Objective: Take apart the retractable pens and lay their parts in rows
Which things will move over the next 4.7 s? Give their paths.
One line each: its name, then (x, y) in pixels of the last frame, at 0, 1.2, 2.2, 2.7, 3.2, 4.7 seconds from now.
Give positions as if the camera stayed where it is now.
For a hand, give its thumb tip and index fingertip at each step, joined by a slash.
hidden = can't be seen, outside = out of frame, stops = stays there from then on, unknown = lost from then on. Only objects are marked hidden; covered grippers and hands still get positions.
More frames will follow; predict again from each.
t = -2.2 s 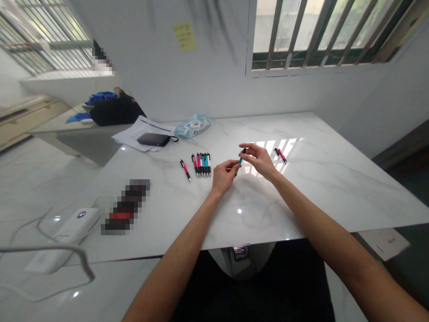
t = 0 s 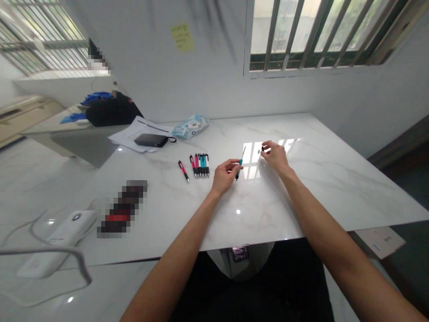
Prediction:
teal pen barrel: (239, 166) (238, 165) (218, 164) (222, 165) stops
thin ink refill: (243, 153) (245, 149) (243, 157) (267, 151) hidden hidden
left hand: (242, 165)/(242, 162) (239, 167)/(239, 163) (226, 159)/(228, 159) (231, 160)/(234, 161) (233, 161)/(235, 161) (238, 166)/(232, 161)
right hand: (264, 152)/(262, 146) (244, 151)/(244, 153) (247, 161)/(245, 158) (269, 153)/(267, 151) unknown

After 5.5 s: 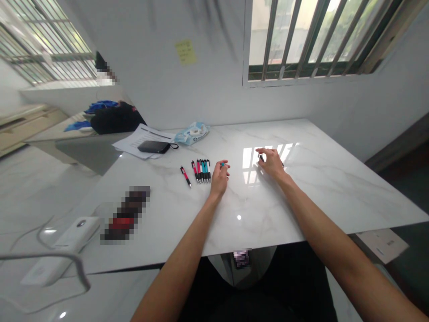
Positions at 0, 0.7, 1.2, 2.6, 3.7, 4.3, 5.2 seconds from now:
teal pen barrel: (226, 169) (227, 167) (226, 166) (240, 165) (274, 155) (267, 160) (266, 158)
right hand: (262, 160)/(256, 150) (260, 160)/(255, 147) (261, 159)/(255, 150) (246, 158)/(247, 156) (276, 156)/(273, 155) (268, 163)/(267, 161) (268, 162)/(266, 162)

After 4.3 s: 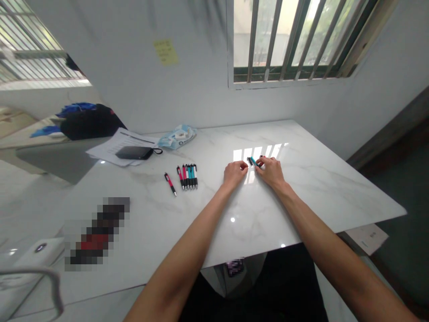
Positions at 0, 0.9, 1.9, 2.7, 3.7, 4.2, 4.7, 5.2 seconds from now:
red pen barrel: (169, 182) (169, 182) (166, 183) (213, 176) (220, 184) (213, 188) (215, 178) (220, 181)
black pen grip: (174, 191) (174, 191) (172, 191) (222, 172) (228, 179) (225, 181) (227, 175) (229, 175)
silver pen tip: (176, 195) (176, 195) (175, 196) (226, 169) hidden hidden hidden hidden
left hand: (246, 169)/(248, 168) (250, 166)/(252, 163) (172, 192)/(174, 190) (222, 175)/(222, 173) (232, 181)/(226, 175) unknown
right hand: (257, 166)/(256, 164) (256, 166)/(255, 166) (257, 163)/(254, 162) (252, 162)/(254, 168) (228, 170)/(238, 180) (229, 172)/(238, 181) (230, 169)/(234, 178) (231, 166)/(236, 176)

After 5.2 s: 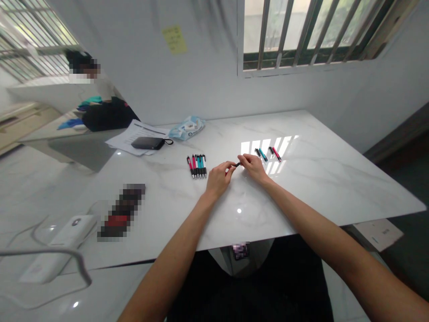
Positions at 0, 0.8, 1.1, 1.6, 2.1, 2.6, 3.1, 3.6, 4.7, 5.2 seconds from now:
red pen barrel: (228, 170) (227, 168) (225, 168) (216, 161) (220, 163) (223, 163) (227, 163) (223, 162) (228, 167) (228, 168)
black pen grip: (237, 165) (235, 163) (232, 161) (220, 154) (226, 155) (233, 157) (233, 153) stops
silver pen tip: hidden hidden (239, 155) (260, 141) hidden hidden hidden hidden hidden hidden
left hand: (235, 168)/(237, 166) (235, 166)/(235, 169) (231, 162)/(234, 167) (221, 158)/(223, 156) (226, 161)/(225, 157) (230, 162)/(228, 161) (230, 162)/(231, 164) stops
right hand: (239, 155)/(243, 166) (236, 156)/(241, 163) (240, 154)/(240, 154) (262, 144)/(260, 141) (246, 153)/(241, 151) (225, 157)/(237, 166) (229, 157)/(235, 162) (226, 158)/(229, 160) (228, 157)/(228, 145) (229, 158)/(227, 146)

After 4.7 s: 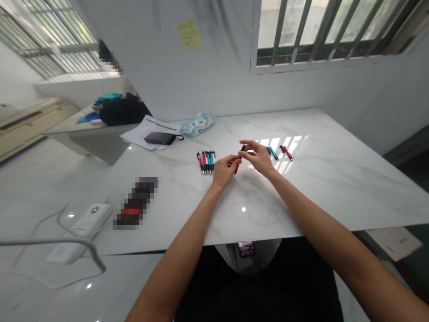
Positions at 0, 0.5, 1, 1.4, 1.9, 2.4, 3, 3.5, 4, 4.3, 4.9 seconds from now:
red pen barrel: (239, 163) (238, 164) (239, 165) (241, 165) (237, 163) (237, 163) (236, 163) (235, 163) (223, 155) (221, 156) (218, 157)
black pen grip: (243, 148) (242, 148) (243, 148) (249, 137) (259, 145) (258, 149) (253, 151) stops
thin ink refill: hidden hidden hidden (245, 149) (239, 148) (240, 148) (238, 148) (237, 146) (242, 151) (235, 163) (259, 147)
left hand: (241, 158)/(242, 159) (241, 159)/(242, 159) (243, 159)/(243, 160) (245, 160)/(245, 160) (240, 157)/(240, 157) (241, 158)/(240, 158) (239, 157)/(240, 158) (239, 157)/(238, 156) (228, 154)/(230, 156) (233, 152)/(231, 154) (230, 152)/(227, 153)
right hand: (239, 153)/(239, 141) (241, 154)/(238, 142) (241, 154)/(239, 143) (248, 138)/(247, 124) (258, 148)/(256, 141) (258, 151)/(256, 144) (254, 152)/(252, 147) (238, 153)/(237, 153) (241, 149)/(241, 148) (232, 160)/(231, 160) (261, 147)/(259, 147)

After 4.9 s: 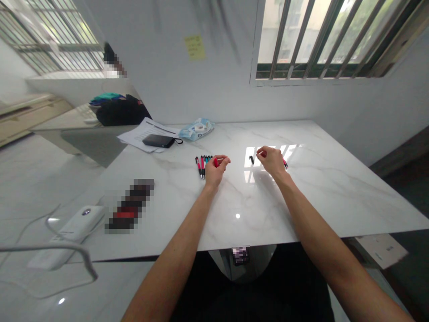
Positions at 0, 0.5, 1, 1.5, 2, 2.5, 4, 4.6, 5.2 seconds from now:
red pen barrel: (217, 163) (219, 164) (222, 166) (223, 166) (221, 165) (225, 168) (257, 163) (254, 164) (254, 161)
left hand: (229, 158)/(226, 159) (231, 159)/(230, 160) (237, 165)/(233, 159) (238, 164)/(232, 159) (223, 160)/(227, 157) (229, 157)/(224, 155) (245, 174)/(246, 174) (253, 165)/(253, 160) (187, 167)/(194, 163)
right hand: (259, 154)/(257, 154) (258, 160)/(254, 159) (240, 169)/(236, 159) (235, 170)/(233, 164) (254, 158)/(250, 153) (226, 172)/(231, 170) (260, 165)/(259, 165) (255, 164)/(254, 165) (254, 165)/(253, 163)

